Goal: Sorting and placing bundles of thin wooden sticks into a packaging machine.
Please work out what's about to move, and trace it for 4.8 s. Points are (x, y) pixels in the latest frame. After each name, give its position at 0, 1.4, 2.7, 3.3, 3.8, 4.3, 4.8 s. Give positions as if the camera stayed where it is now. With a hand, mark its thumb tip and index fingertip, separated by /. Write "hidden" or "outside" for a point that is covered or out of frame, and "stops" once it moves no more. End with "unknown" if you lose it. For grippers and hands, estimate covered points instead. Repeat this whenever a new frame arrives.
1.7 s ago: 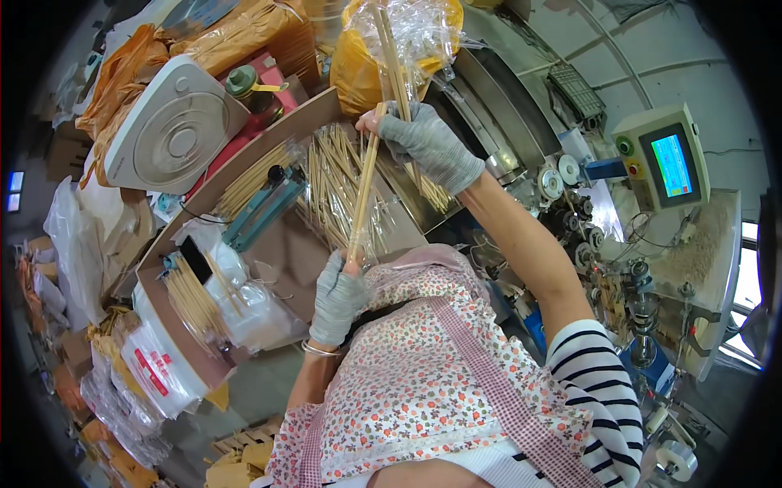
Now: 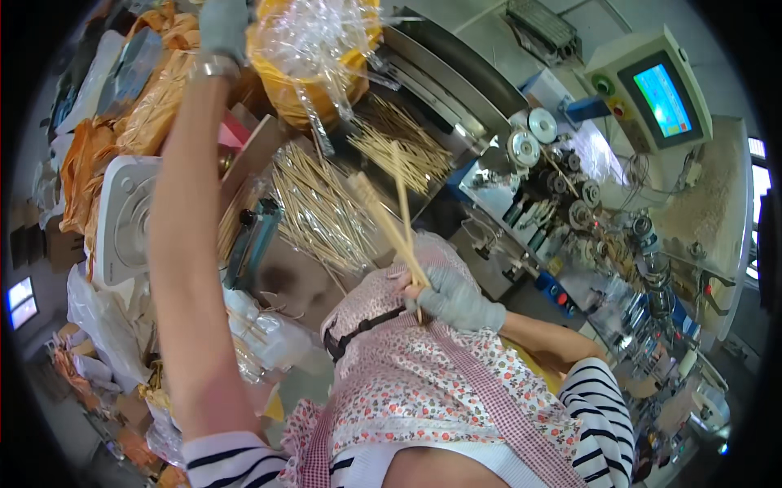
bunch of bare wooden chopsticks: (393, 232) (376, 173) (372, 161) hidden hidden hidden hidden
pair of wooden chopsticks: hidden hidden hidden hidden (323, 232) (293, 236) (321, 224)
chopstick in clear wrapper: hidden hidden hidden hidden hidden (342, 173) (330, 157)
left hand: outside/(263, 2) (301, 261)/(302, 260) (333, 266)/(323, 272) (322, 241)/(318, 244) (300, 218)/(311, 213) (276, 213)/(283, 210) (307, 207)/(315, 199)
right hand: (413, 284)/(405, 282) (393, 234)/(389, 239) (380, 167)/(381, 157) (350, 197)/(354, 199) (359, 247)/(357, 252) (350, 189)/(356, 188) (336, 173)/(339, 171)

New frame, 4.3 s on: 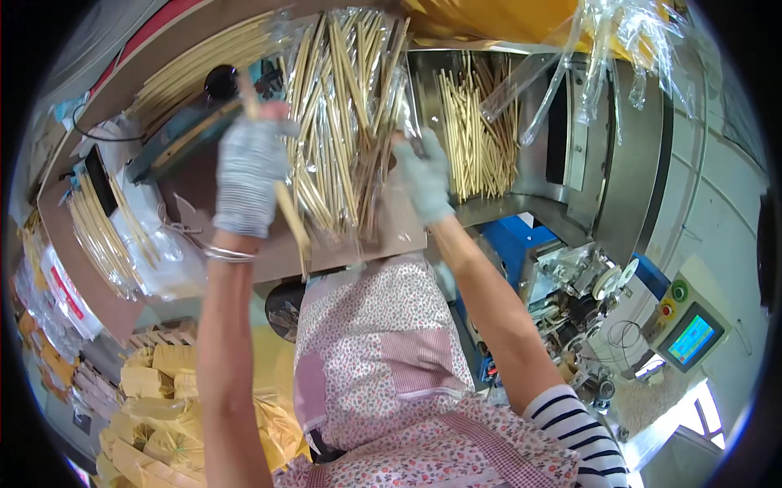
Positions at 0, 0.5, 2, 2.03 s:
pair of wooden chopsticks: (276, 177) (333, 174) (739, 315) (743, 316)
chopstick in clear wrapper: (404, 107) (403, 70) hidden hidden
left hand: (269, 112)/(284, 111) (329, 131)/(346, 122) (172, 348)/(198, 338) (144, 367)/(168, 359)
right hand: (400, 139)/(406, 141) (392, 97)/(398, 97) unknown

